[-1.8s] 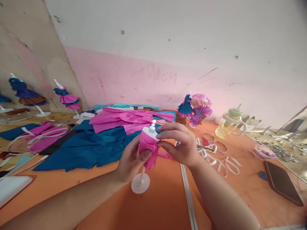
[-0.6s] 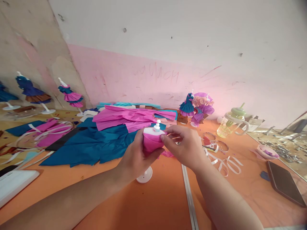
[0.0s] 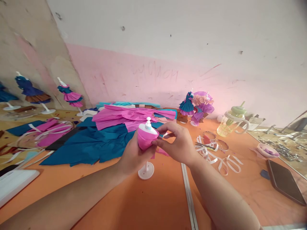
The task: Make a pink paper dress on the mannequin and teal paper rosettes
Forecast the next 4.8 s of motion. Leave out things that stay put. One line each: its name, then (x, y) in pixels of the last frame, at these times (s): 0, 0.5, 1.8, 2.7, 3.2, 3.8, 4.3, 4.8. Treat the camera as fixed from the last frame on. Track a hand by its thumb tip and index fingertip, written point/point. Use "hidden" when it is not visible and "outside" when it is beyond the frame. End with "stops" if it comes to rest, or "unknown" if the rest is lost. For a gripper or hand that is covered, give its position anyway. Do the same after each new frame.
white mannequin with pink paper bodice: (146, 139) (154, 136) (155, 126) (196, 117) stops
small pink paper scrap: (163, 151) (163, 151) (177, 155) (166, 170) (169, 168) (173, 175) (172, 172) (167, 158)
left hand: (158, 143)/(155, 135) (157, 145)/(158, 131) (160, 146)/(160, 144) (192, 128)/(190, 127) (186, 130)/(184, 127) (165, 166)/(166, 158) (165, 166)/(165, 153) (161, 164)/(164, 162)
right hand: (155, 140)/(155, 134) (160, 133)/(161, 126) (178, 148)/(177, 145) (172, 183)/(174, 181) (173, 181)/(173, 178) (172, 177)/(173, 172) (171, 171)/(174, 165) (168, 166)/(167, 159)

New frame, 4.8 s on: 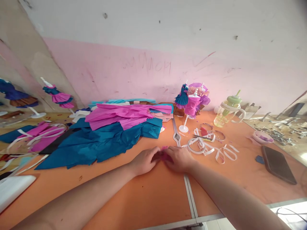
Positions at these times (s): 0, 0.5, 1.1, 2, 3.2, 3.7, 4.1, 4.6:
small pink paper scrap: (165, 152) (187, 133) (194, 125) stops
small red paper piece: (203, 132) (203, 132) (203, 132) (201, 128) (186, 134) (160, 165) (159, 161) (158, 160)
left hand: (159, 159)/(162, 156) (160, 164)/(165, 159) (158, 170)/(166, 171) (158, 174)/(167, 172) (157, 163)/(163, 157) (156, 160)/(161, 152) (159, 170)/(157, 170) (160, 171)/(160, 172)
right hand: (166, 160)/(165, 153) (191, 138)/(187, 136) (205, 138)/(207, 138) (206, 129)/(208, 131) (187, 139)/(184, 138) (166, 169)/(165, 170) (165, 171)/(163, 170) (166, 168)/(165, 170)

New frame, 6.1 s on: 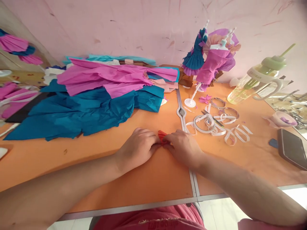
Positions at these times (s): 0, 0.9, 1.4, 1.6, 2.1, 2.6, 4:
small red paper piece: (162, 137) (163, 141) (162, 144) (162, 139) (163, 133) (164, 140) (167, 145)
left hand: (159, 144)/(162, 145) (159, 143)/(162, 143) (159, 143)/(162, 145) (159, 139)/(161, 135) (163, 136)/(165, 135) (165, 143)/(167, 143) (164, 147)/(168, 145)
right hand: (167, 144)/(166, 145) (166, 144)/(166, 143) (165, 144)/(165, 142) (167, 140)/(167, 140) (167, 136)/(169, 138) (162, 144)/(166, 148) (173, 144)/(168, 146)

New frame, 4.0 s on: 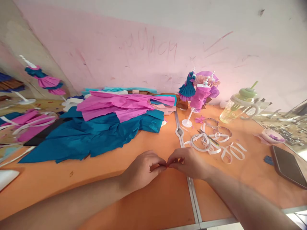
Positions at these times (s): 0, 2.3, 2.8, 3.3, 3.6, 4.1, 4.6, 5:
small red paper piece: (167, 165) (196, 124) stops
large teal paper sheet: (94, 136) hidden (107, 165) (99, 171) (92, 162) (89, 162) (85, 163) (86, 162)
small dark thread snips: (209, 137) (209, 137) (209, 137) (209, 137) (209, 138) (209, 140) (203, 124) (170, 169)
right hand: (172, 163)/(168, 165) (171, 163)/(169, 163) (169, 176)/(160, 163) (159, 209)/(147, 182) (206, 132)/(207, 136) (208, 141)/(208, 140) (206, 129)/(208, 125) (166, 159)/(164, 169)

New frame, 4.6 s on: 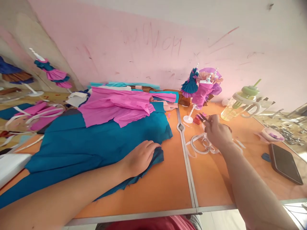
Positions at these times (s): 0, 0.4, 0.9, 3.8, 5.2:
large teal paper sheet: (94, 150) (95, 148) (101, 145) (102, 150) (100, 157)
small dark thread snips: (204, 120) (170, 160) (168, 158) (165, 165) hidden
left hand: (153, 149)/(160, 148) (159, 155)/(157, 155) (158, 157)/(156, 158) (158, 173)/(154, 175) (157, 198)/(150, 198)
right hand: (207, 124)/(209, 121) (167, 150)/(166, 159) (166, 147)/(166, 161) (162, 150)/(162, 160) unknown

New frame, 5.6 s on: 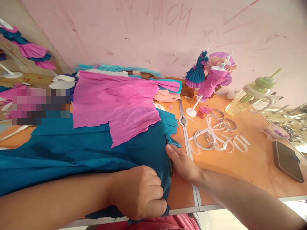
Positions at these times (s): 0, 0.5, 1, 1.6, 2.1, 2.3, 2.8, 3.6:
large teal paper sheet: (91, 157) (90, 159) (91, 159) (119, 163) (130, 158) (135, 158) (129, 158) (124, 158)
small dark thread snips: (170, 160) (170, 159) (175, 166) (174, 154) (177, 157) (185, 143) (191, 140) (183, 146)
left hand: (162, 205)/(154, 205) (162, 217)/(151, 214) (163, 199)/(167, 188) (163, 133)/(164, 130) (155, 109)/(152, 109) (164, 117)/(163, 114) (166, 139)/(164, 128) (166, 138)/(160, 132)
right hand: (168, 145)/(162, 152) (169, 142)/(163, 150) (169, 152)/(169, 166) (183, 157)/(177, 152) (188, 158)/(182, 155) (197, 148)/(190, 145) (190, 134)/(186, 141) (180, 138)/(178, 146)

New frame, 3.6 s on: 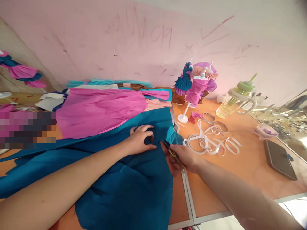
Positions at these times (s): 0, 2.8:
small dark thread snips: (173, 154) (170, 164)
left hand: (157, 147)/(151, 141) (161, 152)/(155, 153)
right hand: (170, 146)/(169, 154) (165, 149)/(163, 158)

